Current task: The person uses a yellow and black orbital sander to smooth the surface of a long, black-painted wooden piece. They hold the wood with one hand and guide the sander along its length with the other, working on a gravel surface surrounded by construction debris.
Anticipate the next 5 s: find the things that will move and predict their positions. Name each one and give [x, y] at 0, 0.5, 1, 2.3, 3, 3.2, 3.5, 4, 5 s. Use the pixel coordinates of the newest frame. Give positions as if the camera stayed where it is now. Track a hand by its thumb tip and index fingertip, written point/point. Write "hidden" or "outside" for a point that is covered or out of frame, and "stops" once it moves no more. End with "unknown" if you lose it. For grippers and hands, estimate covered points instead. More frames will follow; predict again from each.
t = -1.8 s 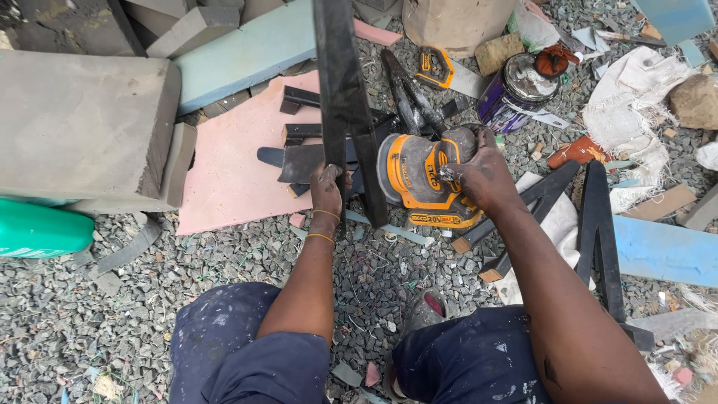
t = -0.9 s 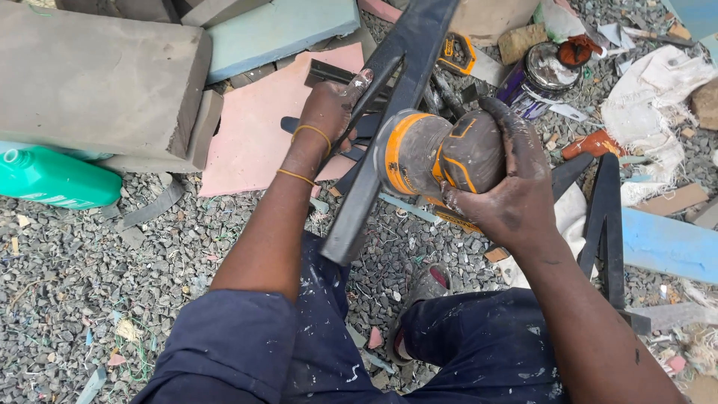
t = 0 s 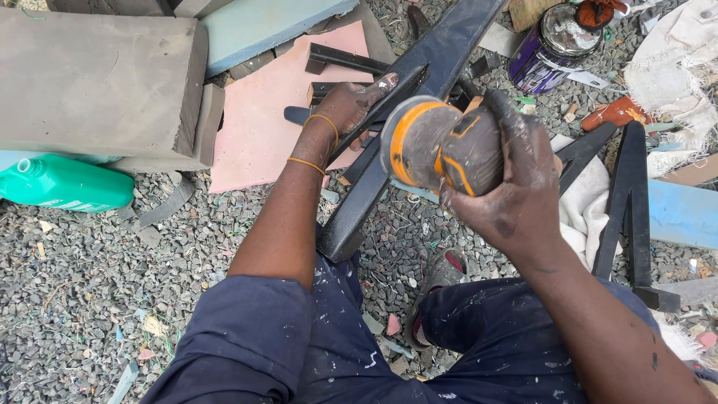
yellow and black orbital sander: [441, 148] [404, 184] [461, 147] [501, 141] [540, 90] [575, 69] [515, 99] [473, 119] [483, 114]
black forked wooden piece: [421, 84] [422, 86] [422, 82] [420, 60] [427, 111] [430, 117] [418, 131] [399, 140] [398, 132]
left hand: [394, 79]/[378, 115] [396, 83]/[381, 120] [380, 117]/[383, 108] [404, 69]/[411, 77] [427, 71]/[402, 119] [432, 81]/[399, 122] [420, 90]/[393, 122] [407, 79]/[393, 117] [408, 68]/[395, 117]
right hand: [452, 184]/[487, 96] [414, 226]/[442, 150] [474, 170]/[518, 95] [511, 142]/[587, 84] [553, 120]/[683, 33] [580, 104]/outside [514, 128]/[622, 49] [478, 155]/[554, 78] [489, 152]/[567, 66]

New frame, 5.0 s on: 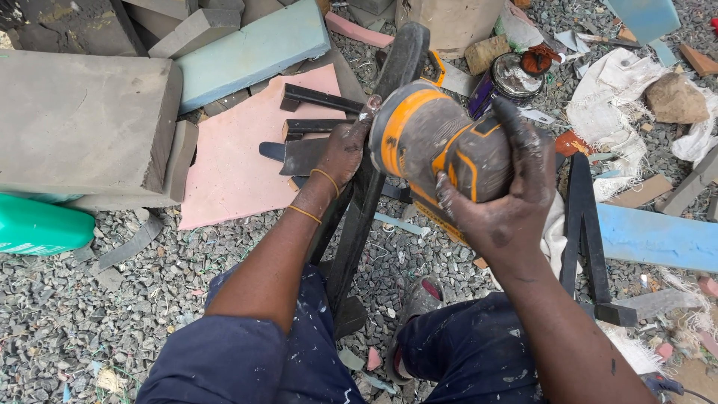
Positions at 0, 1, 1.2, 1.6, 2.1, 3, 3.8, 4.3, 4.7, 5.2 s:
yellow and black orbital sander: [440, 146] [481, 97] [483, 99] [448, 119] [453, 102] [391, 186] [397, 183] [427, 150] [437, 153] [429, 156]
black forked wooden piece: [368, 163] [387, 147] [387, 146] [380, 161] [380, 149] [338, 106] [349, 102] [362, 110] [367, 110] [362, 113]
left hand: [374, 106]/[365, 149] [382, 116]/[371, 159] [383, 117]/[364, 154] [375, 122]/[370, 154] [375, 113]/[369, 151] [318, 80]/[328, 70] [329, 78]/[338, 77] [348, 86]/[358, 91] [352, 83]/[371, 104] [346, 79]/[365, 102]
right hand: [448, 178]/[503, 108] [485, 127]/[566, 61] [482, 132]/[563, 68] [452, 154]/[523, 90] [455, 141]/[524, 82] [404, 223]/[421, 158] [408, 218]/[427, 149] [435, 178]/[474, 110] [444, 180]/[484, 110] [437, 185]/[478, 118]

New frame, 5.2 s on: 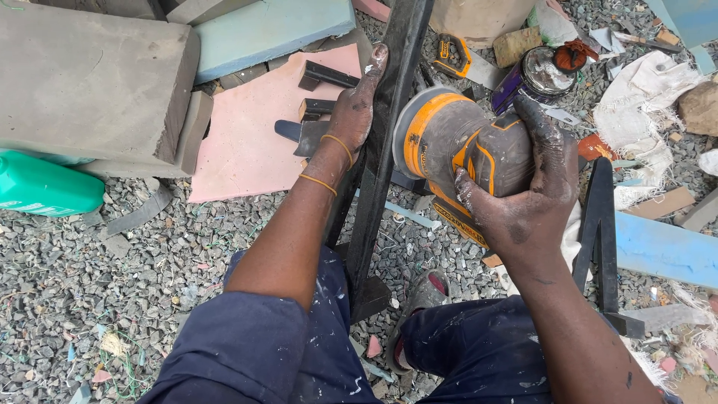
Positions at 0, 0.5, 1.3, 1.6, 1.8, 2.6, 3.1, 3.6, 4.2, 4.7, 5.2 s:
yellow and black orbital sander: [463, 146] [474, 148] [537, 112] [456, 147] [427, 162] [435, 136] [421, 166] [409, 194] [438, 202] [455, 192] [488, 165]
black forked wooden piece: [390, 95] [390, 96] [426, 132] [399, 120] [391, 93] [380, 76] [373, 87] [362, 110] [387, 151] [370, 156] [387, 102]
left hand: [380, 57]/[393, 84] [380, 55]/[396, 91] [425, 94]/[399, 134] [401, 81]/[396, 130] [379, 104]/[387, 54] [371, 94]/[368, 50] [358, 58]/[372, 74] [350, 72]/[361, 107] [357, 160]/[349, 172] [374, 200]/[364, 200] [372, 149]/[380, 142]
right hand: [468, 177]/[522, 109] [480, 173]/[540, 106] [540, 131]/[634, 68] [464, 178]/[527, 111] [436, 195]/[485, 133] [438, 166]/[493, 105] [428, 195]/[464, 134] [420, 202]/[442, 149] [436, 196]/[467, 169] [452, 184]/[483, 164] [495, 170]/[546, 131]

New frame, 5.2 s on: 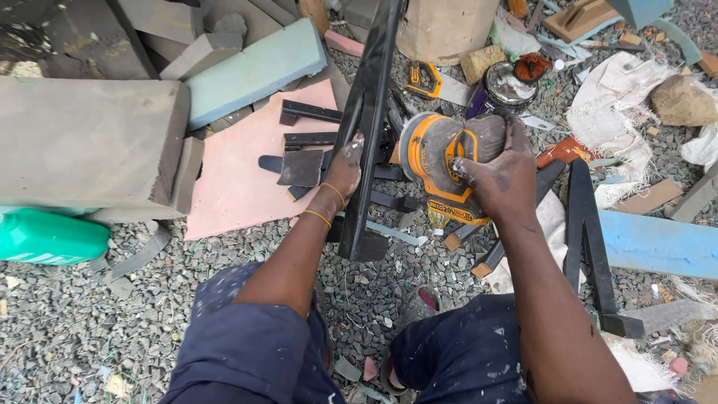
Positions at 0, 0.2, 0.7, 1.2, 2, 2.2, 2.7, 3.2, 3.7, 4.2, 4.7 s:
yellow and black orbital sander: [451, 157] [468, 161] [437, 158] [406, 191] [412, 199] [438, 181] [434, 183] [393, 215] [402, 206] [431, 187] [425, 202]
black forked wooden piece: [365, 112] [355, 72] [363, 115] [346, 113] [369, 116] [380, 129] [382, 127] [383, 114] [382, 113] [395, 118] [364, 93]
left hand: [356, 158]/[362, 150] [352, 121]/[360, 138] [344, 169]/[351, 180] [326, 159]/[344, 162] [350, 154]/[360, 161] [365, 170]/[368, 186] [367, 166]/[370, 187] [361, 161]/[365, 167] [364, 159]/[368, 169] [364, 161]/[376, 170] [354, 138]/[364, 138]
right hand: [456, 161]/[500, 119] [468, 168]/[536, 115] [442, 165]/[508, 111] [410, 199]/[470, 142] [408, 215]/[465, 158] [438, 193]/[508, 143] [431, 199]/[500, 151] [394, 230]/[449, 173] [401, 227]/[446, 172] [424, 201]/[480, 148] [421, 212]/[475, 159]

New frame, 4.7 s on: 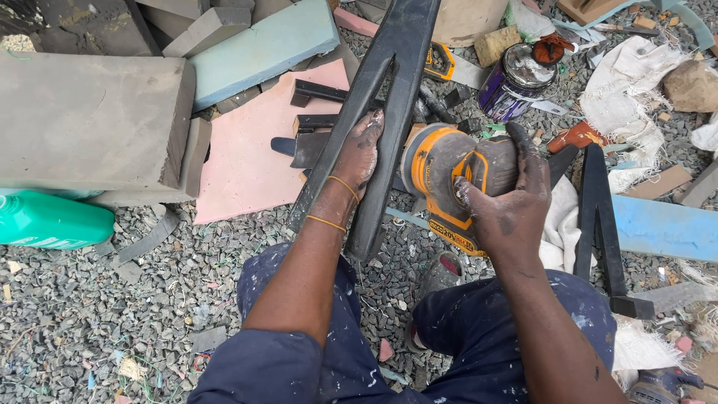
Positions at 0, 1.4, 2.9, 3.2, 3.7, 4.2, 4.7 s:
yellow and black orbital sander: [458, 174] [413, 206] [415, 215] [412, 209] [410, 217] [428, 200] [451, 182]
black forked wooden piece: [390, 73] [392, 87] [327, 70] [355, 70] [352, 69] [388, 80] [408, 81]
left hand: [380, 117]/[388, 119] [376, 125]/[379, 130] [317, 96]/[331, 108] [342, 103]/[353, 106] [340, 101]/[351, 107] [373, 114]/[384, 116] [381, 121]/[397, 137]
right hand: [454, 184]/[507, 131] [416, 221]/[457, 157] [418, 227]/[452, 168] [416, 225]/[453, 162] [415, 237]/[444, 173] [432, 219]/[466, 150] [456, 207]/[498, 138]

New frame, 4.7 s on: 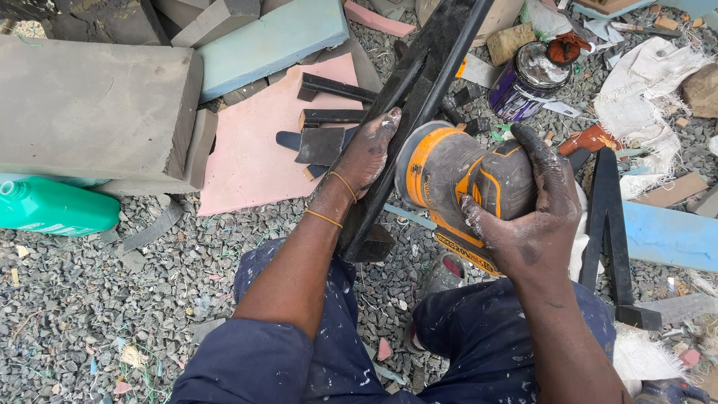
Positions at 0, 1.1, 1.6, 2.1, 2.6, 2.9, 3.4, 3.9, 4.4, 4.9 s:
yellow and black orbital sander: [466, 180] [496, 160] [477, 169] [452, 181] [434, 197] [437, 204] [430, 212] [445, 211] [422, 218] [419, 212]
black forked wooden piece: [424, 73] [441, 82] [445, 82] [417, 74] [378, 62] [339, 59] [341, 58] [325, 56] [326, 51] [335, 47]
left hand: [395, 113]/[410, 131] [407, 127]/[416, 138] [413, 126]/[425, 131] [396, 114]/[413, 121] [367, 96]/[381, 102] [334, 87]/[349, 87] [332, 81]/[351, 94] [316, 76]/[335, 91] [324, 79]/[340, 84] [335, 81]/[347, 86]
right hand: [470, 205]/[518, 134] [500, 185]/[565, 118] [482, 194]/[539, 131] [457, 210]/[501, 145] [441, 221]/[475, 161] [444, 222]/[477, 162] [439, 232]/[469, 169] [458, 226]/[485, 163] [424, 232]/[459, 172] [421, 233]/[452, 180]

